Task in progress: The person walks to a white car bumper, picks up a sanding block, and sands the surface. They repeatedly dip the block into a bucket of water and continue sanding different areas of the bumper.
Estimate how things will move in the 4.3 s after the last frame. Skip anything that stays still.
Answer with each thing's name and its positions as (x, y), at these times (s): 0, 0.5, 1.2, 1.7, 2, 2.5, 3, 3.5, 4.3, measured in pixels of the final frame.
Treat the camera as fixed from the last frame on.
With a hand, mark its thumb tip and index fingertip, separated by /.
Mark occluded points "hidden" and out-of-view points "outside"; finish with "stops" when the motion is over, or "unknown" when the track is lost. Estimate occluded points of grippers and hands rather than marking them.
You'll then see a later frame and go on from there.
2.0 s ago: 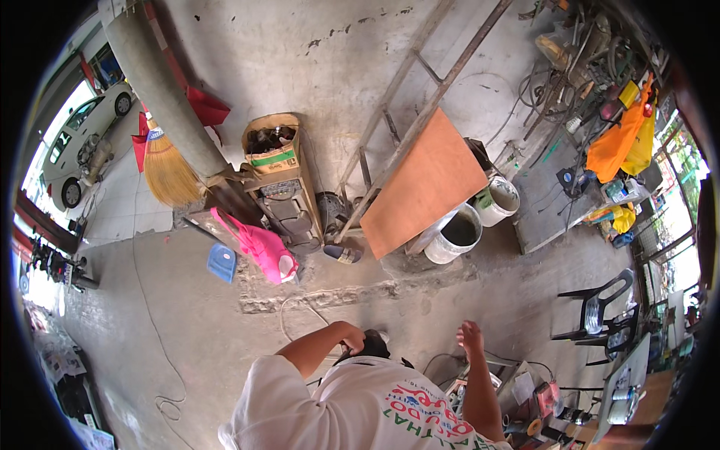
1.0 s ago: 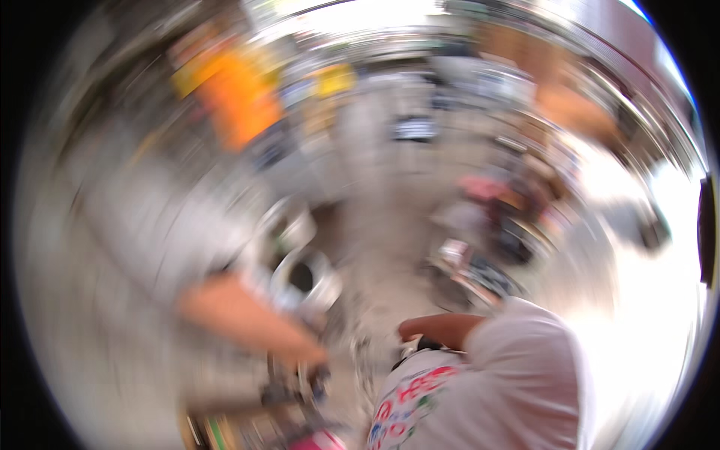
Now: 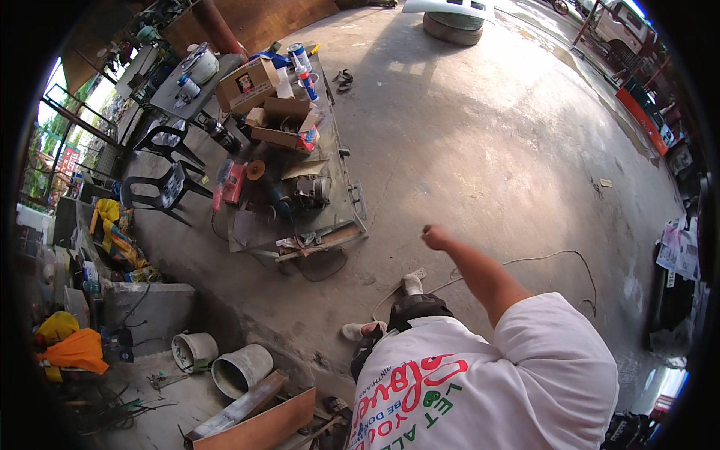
left hand: (360, 390)/(357, 383) (312, 353)/(312, 349) (329, 288)/(331, 285) (333, 288)/(333, 286) (363, 309)/(358, 308) (379, 311)/(374, 311) (353, 337)/(351, 343) (310, 292)/(306, 292) (346, 282)/(348, 281)
right hand: (421, 237)/(423, 234) (485, 317)/(487, 318) (449, 359)/(452, 357) (465, 324)/(467, 323) (473, 251)/(474, 242) (504, 293)/(503, 289) (440, 218)/(441, 215) (419, 241)/(421, 240) (448, 227)/(453, 231)

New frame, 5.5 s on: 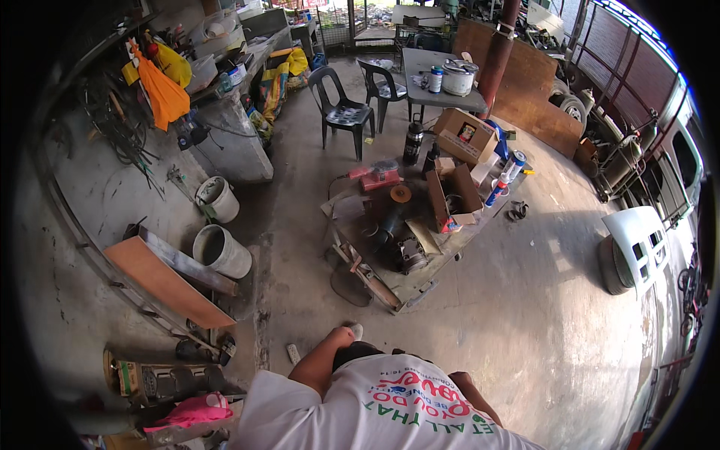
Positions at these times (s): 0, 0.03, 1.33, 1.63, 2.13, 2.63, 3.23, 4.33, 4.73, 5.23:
left hand: (355, 338)/(354, 337) (353, 340)/(352, 339) (333, 356)/(330, 355) (335, 357)/(333, 355) (336, 358)/(334, 356) (338, 357)/(336, 355) (340, 357)/(338, 355) (343, 341)/(341, 338) (346, 339)/(347, 336) (351, 336)/(352, 333)
right hand: (445, 378)/(444, 378) (445, 377)/(444, 378) (435, 370)/(435, 373) (438, 367)/(437, 371) (439, 363)/(439, 365) (439, 361)/(439, 362) (439, 362)/(439, 365) (435, 373)/(434, 380) (433, 376)/(433, 378) (438, 378)/(436, 383)

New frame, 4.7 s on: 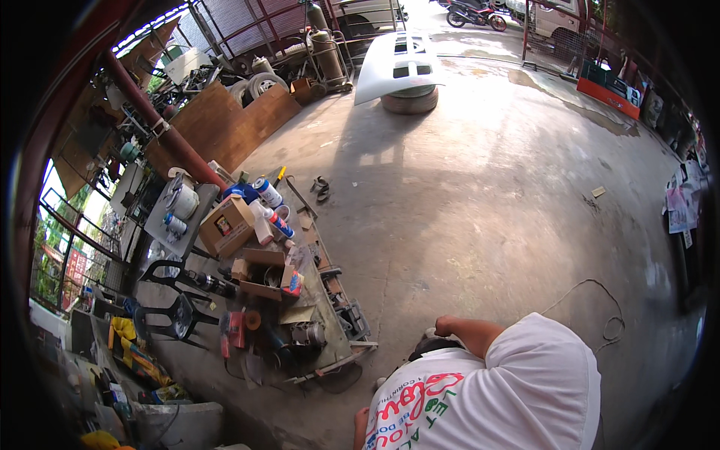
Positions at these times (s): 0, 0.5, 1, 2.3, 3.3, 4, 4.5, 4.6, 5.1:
left hand: (375, 405)/(373, 403) (373, 400)/(371, 397) (371, 400)/(370, 397) (377, 405)/(377, 405) (387, 432)/(388, 432) outside outside outside outside
right hand: (438, 334)/(441, 332) (441, 329)/(448, 331) (441, 333)/(445, 332) (441, 332)/(450, 334) (403, 341)/(407, 339) (365, 396)/(371, 392) (294, 406)/(305, 403) (273, 417)/(281, 417) (266, 445)/(270, 445)

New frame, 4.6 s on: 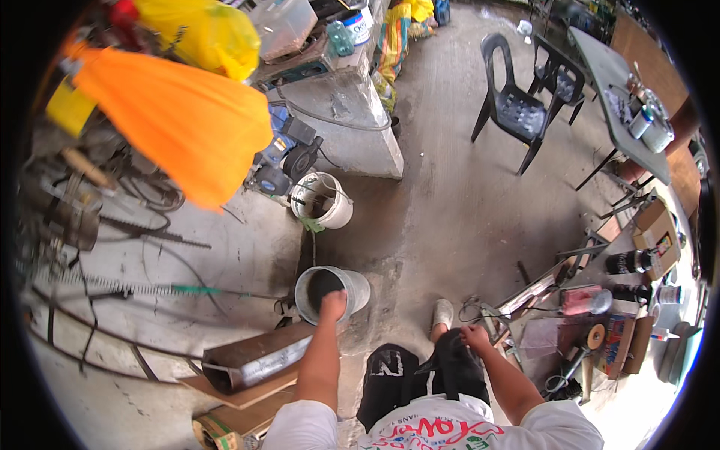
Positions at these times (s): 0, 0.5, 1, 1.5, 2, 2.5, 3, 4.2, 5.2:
white plastic bucket: (322, 201) (322, 201) (322, 201) (322, 201) (322, 201) (341, 197) (412, 245) outside hidden
green rag: (313, 224) (313, 224) (313, 224) (313, 224) (313, 224) (313, 224) (383, 246) outside hidden
left hand: (349, 289)/(347, 297) (256, 185)/(250, 183) (258, 173)/(252, 180) (258, 176)/(252, 172) (270, 202)/(261, 203) (336, 216)/(338, 216) (377, 267)/(370, 255) outside unknown
right hand: (467, 327)/(466, 335) (413, 309)/(413, 311) (408, 313)/(407, 317) (406, 317)/(406, 321) (405, 315)/(403, 319) (419, 295)/(417, 297) (462, 298)/(456, 302) outside (625, 448)/(623, 447)

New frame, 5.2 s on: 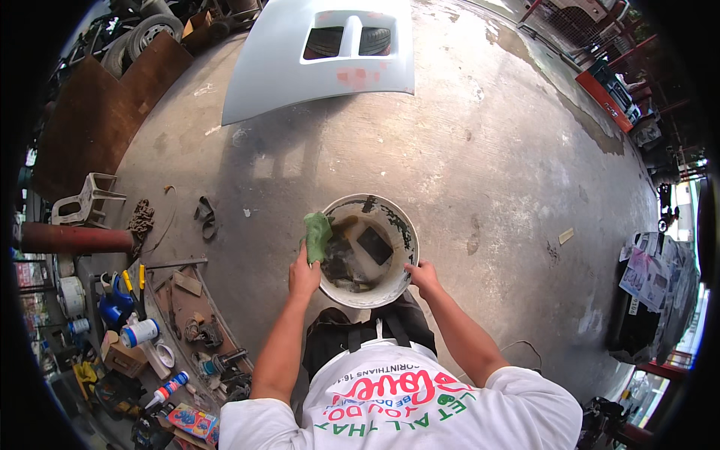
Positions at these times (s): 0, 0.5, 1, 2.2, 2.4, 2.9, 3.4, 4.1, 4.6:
white plastic bucket: (363, 251) (354, 182) (345, 190) stops
green rag: (317, 235) (323, 179) (316, 191) stops
sandpaper sheet: hidden hidden hidden (346, 211) (343, 189) (346, 179) (342, 201) (339, 216) (320, 192)
left hand: (317, 262)/(304, 238) (322, 202)/(312, 187) (329, 211)/(314, 210) (335, 232)/(339, 234) (325, 203)/(336, 206) (334, 186)/(334, 184) (332, 199)/(331, 196) (319, 213)/(318, 211) (315, 181)/(324, 184)
right hand: (404, 266)/(404, 265) (382, 197)/(386, 196) (346, 212)/(352, 206) (347, 204)/(346, 205) (347, 192)/(347, 184) (358, 176)/(354, 170) (360, 192)/(356, 189) (346, 216)/(346, 215) (327, 187)/(319, 183)

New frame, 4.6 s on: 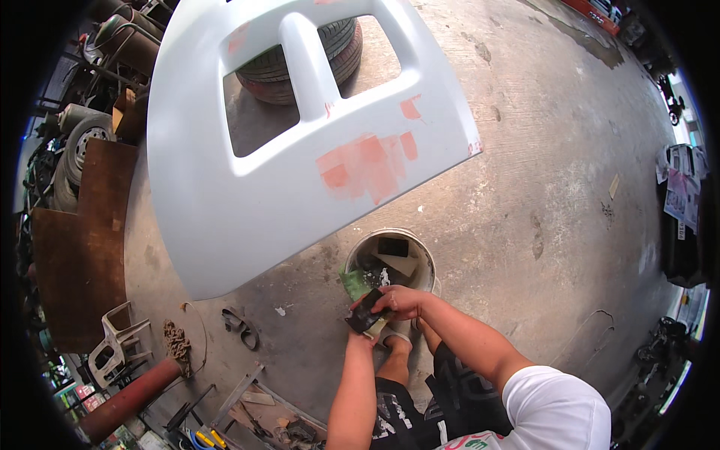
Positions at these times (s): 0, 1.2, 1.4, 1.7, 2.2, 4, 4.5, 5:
sandpaper sheet: (369, 314) (379, 172) (363, 175) (424, 134) (365, 173) (397, 265) (421, 195) (368, 116)
black sanding block: (393, 246) (393, 246) (393, 246) (393, 246) hidden (407, 268) (424, 214) (377, 123)
left hand: (354, 298)/(367, 296) (185, 259)/(192, 265) (182, 268)/(193, 273) (234, 279)/(260, 272) (241, 260)/(261, 254) (398, 265)/(392, 247) (261, 255)/(294, 227) (232, 245)/(264, 223)
right hand: (376, 309)/(363, 303) (361, 194)/(361, 156) (340, 195)/(349, 159) (387, 146)/(401, 115) (336, 193)/(344, 155) (410, 274)/(396, 263) (396, 225)/(431, 195) (371, 152)/(383, 123)

